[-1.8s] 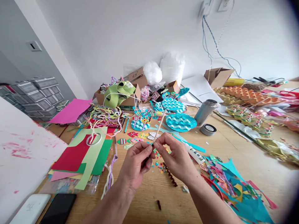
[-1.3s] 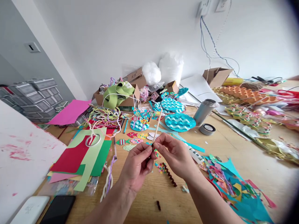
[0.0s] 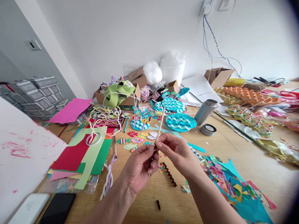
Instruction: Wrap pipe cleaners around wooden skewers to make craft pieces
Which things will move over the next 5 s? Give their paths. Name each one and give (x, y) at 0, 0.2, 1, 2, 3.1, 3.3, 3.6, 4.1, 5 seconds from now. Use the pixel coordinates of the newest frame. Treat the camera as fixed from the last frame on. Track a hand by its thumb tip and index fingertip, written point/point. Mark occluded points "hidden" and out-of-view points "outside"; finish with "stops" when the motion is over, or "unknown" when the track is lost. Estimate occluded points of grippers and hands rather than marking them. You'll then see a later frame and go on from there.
dark brown pipe cleaner: (152, 157) (153, 156) (154, 156) (154, 152) (154, 154) (155, 154) (154, 150) (154, 151) (151, 159)
right hand: (155, 143)/(157, 147) (156, 143)/(157, 149) (155, 145)/(157, 152) (157, 143)/(158, 149) (157, 144)/(159, 150) (156, 144)/(158, 152) (156, 141)/(155, 150) (157, 139)/(158, 152) (159, 137)/(158, 148)

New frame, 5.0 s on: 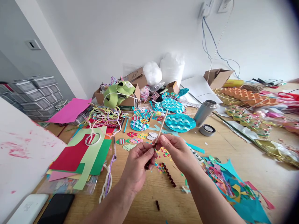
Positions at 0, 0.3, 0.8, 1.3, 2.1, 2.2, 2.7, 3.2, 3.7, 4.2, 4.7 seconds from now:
dark brown pipe cleaner: (150, 159) (151, 159) (149, 160) (149, 159) (150, 160) (150, 160) (152, 153) (149, 156) (151, 146) stops
right hand: (159, 137)/(157, 149) (156, 144)/(156, 149) (155, 143)/(158, 149) (156, 144)/(157, 151) (155, 141)/(157, 148) (156, 141)/(158, 148) (158, 143)/(160, 150) (156, 143)/(155, 145) stops

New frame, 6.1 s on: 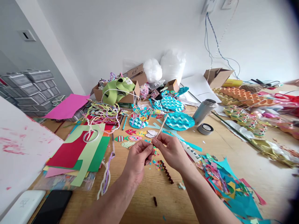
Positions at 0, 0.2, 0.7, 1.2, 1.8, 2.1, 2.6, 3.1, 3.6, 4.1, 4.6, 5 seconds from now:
wooden skewer: (156, 138) (157, 137) (156, 138) (158, 141) (168, 142) (161, 147) (156, 143) (162, 142) (151, 159) (129, 200) stops
dark brown pipe cleaner: (148, 156) (149, 155) (152, 148) (151, 155) (154, 154) (151, 158) (151, 149) (154, 151) (130, 142) (133, 140) (146, 148) (154, 138)
left hand: (156, 145)/(151, 149) (155, 144)/(151, 149) (154, 143)/(150, 150) (152, 143)/(155, 145) (158, 150)/(157, 150) (156, 147)/(160, 151) (159, 151)/(160, 158) (161, 154)/(159, 162) (136, 138)/(139, 135) (140, 142)/(136, 125) (155, 154)/(148, 130) (150, 142)/(148, 141)
right hand: (153, 139)/(156, 147) (152, 139)/(155, 147) (151, 139)/(155, 148) (155, 136)/(159, 145) (167, 129)/(163, 136) (162, 132)/(161, 140) (157, 134)/(157, 140) (164, 130)/(163, 136) (150, 145)/(154, 154) (141, 153)/(145, 163) (150, 145)/(146, 147) (162, 131)/(160, 135)

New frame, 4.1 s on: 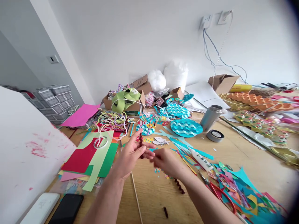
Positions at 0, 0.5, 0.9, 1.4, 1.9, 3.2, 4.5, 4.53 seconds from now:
dark brown pipe cleaner: (141, 144) (154, 152) (161, 142) (165, 141) (166, 142) (168, 144) (156, 160) (156, 161)
left hand: (148, 145)/(143, 130) (163, 158)/(155, 135) (158, 146)/(155, 145) (160, 149)/(157, 149) (166, 153)/(161, 156) (170, 156)/(161, 157) (162, 150)/(161, 149) (162, 150)/(161, 149)
right hand: (149, 158)/(153, 168) (157, 148)/(154, 151) (168, 135)/(166, 140) (164, 138)/(164, 145) (165, 137)/(166, 147) (169, 133)/(169, 144) (161, 142)/(162, 147) (161, 143)/(162, 147)

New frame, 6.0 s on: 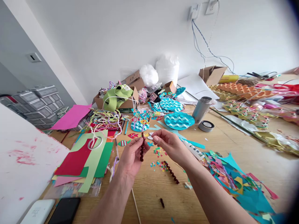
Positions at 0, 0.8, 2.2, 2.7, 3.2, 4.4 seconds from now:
dark brown pipe cleaner: (142, 147) (151, 134) (155, 134) (154, 134) (164, 141) (175, 171)
left hand: (145, 139)/(144, 139) (145, 139)/(144, 135) (153, 148)/(154, 148) (156, 149)/(156, 150) (158, 151)/(156, 146) (153, 149)/(154, 148)
right hand: (151, 138)/(151, 141) (148, 141)/(150, 146) (153, 139)/(155, 145) (156, 138)/(156, 141) (164, 144)/(167, 150) (179, 168)/(183, 178)

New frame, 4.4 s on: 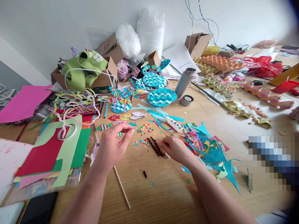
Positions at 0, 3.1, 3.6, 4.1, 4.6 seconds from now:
dark brown pipe cleaner: (156, 146) hidden (146, 171) hidden hidden
light purple pipe cleaner: (95, 152) (88, 136) (83, 141) (86, 144) (87, 142)
right hand: (160, 143)/(164, 150) (102, 140)/(103, 143) (115, 150)/(122, 155) (116, 156)/(128, 163) (123, 149)/(128, 158)

